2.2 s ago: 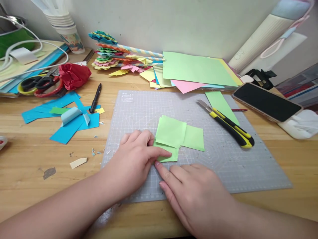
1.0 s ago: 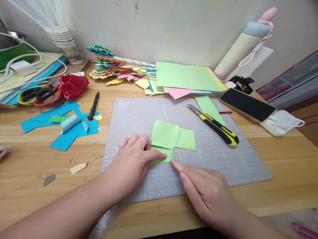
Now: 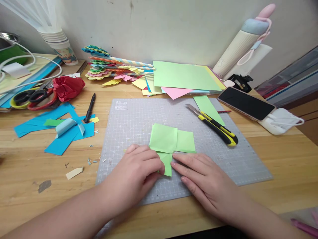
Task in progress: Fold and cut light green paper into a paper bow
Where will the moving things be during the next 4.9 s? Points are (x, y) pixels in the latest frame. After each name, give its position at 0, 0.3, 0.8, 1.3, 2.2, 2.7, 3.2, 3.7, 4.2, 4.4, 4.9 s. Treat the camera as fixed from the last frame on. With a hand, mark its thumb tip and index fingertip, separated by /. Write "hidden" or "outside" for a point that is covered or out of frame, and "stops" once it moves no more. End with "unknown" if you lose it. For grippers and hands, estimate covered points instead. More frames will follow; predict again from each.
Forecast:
folded light green paper bow piece: (168, 146) (168, 146) (168, 145) (168, 144) (169, 144) (170, 144) (170, 144) (166, 143) (156, 136) (161, 139) (157, 144)
left hand: (161, 171)/(162, 178) (161, 172)/(166, 177) (163, 165)/(153, 171) (160, 164)/(152, 168) (162, 165)/(167, 166) (161, 166)/(171, 161) (167, 178)/(173, 164) (163, 170)/(168, 158) (154, 160)/(160, 160) (153, 156)/(161, 158) (127, 152)/(140, 148)
right hand: (185, 178)/(171, 165) (182, 179)/(169, 167) (182, 171)/(171, 171) (178, 171)/(166, 164) (180, 170)/(176, 175) (180, 181)/(171, 173) (192, 152)/(189, 153) (182, 151)/(185, 157) (168, 156)/(172, 162) (176, 170)/(175, 150) (178, 159)/(166, 157)

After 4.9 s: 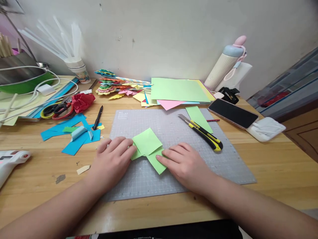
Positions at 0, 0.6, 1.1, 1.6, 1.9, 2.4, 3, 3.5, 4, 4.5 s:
folded light green paper bow piece: (150, 147) (147, 143) (148, 143) (147, 141) stops
left hand: (126, 153)/(136, 151) (150, 161)/(150, 165) (152, 162)/(156, 167) (153, 156)/(151, 161) (154, 154)/(148, 159) stops
right hand: (166, 161)/(158, 159) (169, 163)/(162, 159) (175, 162)/(165, 160) (175, 161)/(164, 160) (175, 162)/(163, 159) (176, 167)/(163, 162) (173, 170)/(164, 164) (173, 167)/(164, 162) (172, 166)/(163, 161) (174, 164)/(164, 163)

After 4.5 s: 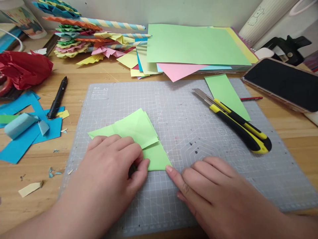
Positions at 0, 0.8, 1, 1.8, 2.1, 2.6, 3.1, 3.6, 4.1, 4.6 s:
left hand: (144, 161)/(134, 173) (150, 166)/(163, 172) (152, 166)/(165, 172) (146, 163)/(165, 172) (150, 166)/(162, 172) unknown
right hand: (184, 186)/(166, 175) (193, 180)/(183, 188) (191, 189)/(172, 179) (191, 179)/(178, 187) (180, 187)/(164, 175) (180, 183)/(165, 177) (179, 180)/(169, 190) (177, 184)/(159, 175) stops

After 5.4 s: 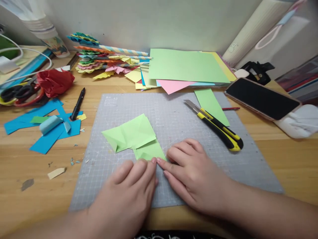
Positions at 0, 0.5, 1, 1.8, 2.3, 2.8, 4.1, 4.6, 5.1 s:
folded light green paper bow piece: (138, 138) (138, 140) (137, 141) (136, 139) (136, 139) (134, 140) (148, 137) (150, 137) (140, 140)
left hand: (155, 183)/(156, 170) (135, 178)/(141, 171) (129, 176)/(140, 163) (134, 169)/(137, 169) (127, 169)/(138, 165) (125, 166)/(127, 168) (142, 157)/(144, 135) (132, 151)/(140, 148) (127, 130)/(127, 119)
right hand: (166, 172)/(157, 163) (169, 171)/(157, 164) (168, 172)/(158, 167) (158, 179)/(152, 165) (177, 167)/(164, 167) (139, 128)/(144, 103) (171, 141)/(168, 119) (176, 135)/(171, 128) (164, 152)/(154, 142)

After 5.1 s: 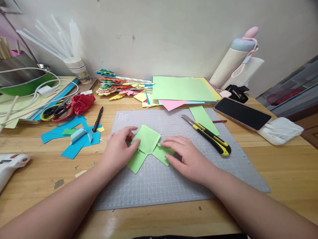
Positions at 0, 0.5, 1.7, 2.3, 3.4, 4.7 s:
folded light green paper bow piece: (149, 146) (147, 146) (147, 146) (148, 147) (155, 146) (156, 144)
left hand: (139, 139)/(138, 130) (134, 151)/(133, 151) (135, 162)/(138, 159) (132, 158)/(138, 159) (134, 172)/(144, 172) (145, 167)/(143, 171)
right hand: (168, 155)/(160, 147) (167, 158)/(159, 151) (161, 161)/(152, 150) (148, 173)/(146, 172) (162, 169)/(158, 170) (158, 157)/(160, 162)

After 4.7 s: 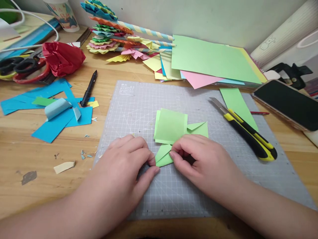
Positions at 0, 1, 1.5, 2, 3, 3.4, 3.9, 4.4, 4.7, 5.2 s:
left hand: (156, 166)/(153, 170) (150, 162)/(156, 166) (152, 163)/(154, 165) (154, 169)/(155, 166) (152, 161)/(154, 168) (154, 161)/(160, 163) (151, 166)/(155, 170) (150, 175)/(164, 165) (149, 192)/(163, 168) (146, 205)/(158, 173)
right hand: (176, 153)/(178, 161) (169, 155)/(177, 162) (169, 154)/(175, 160) (171, 154)/(177, 160) (172, 152)/(178, 160) stops

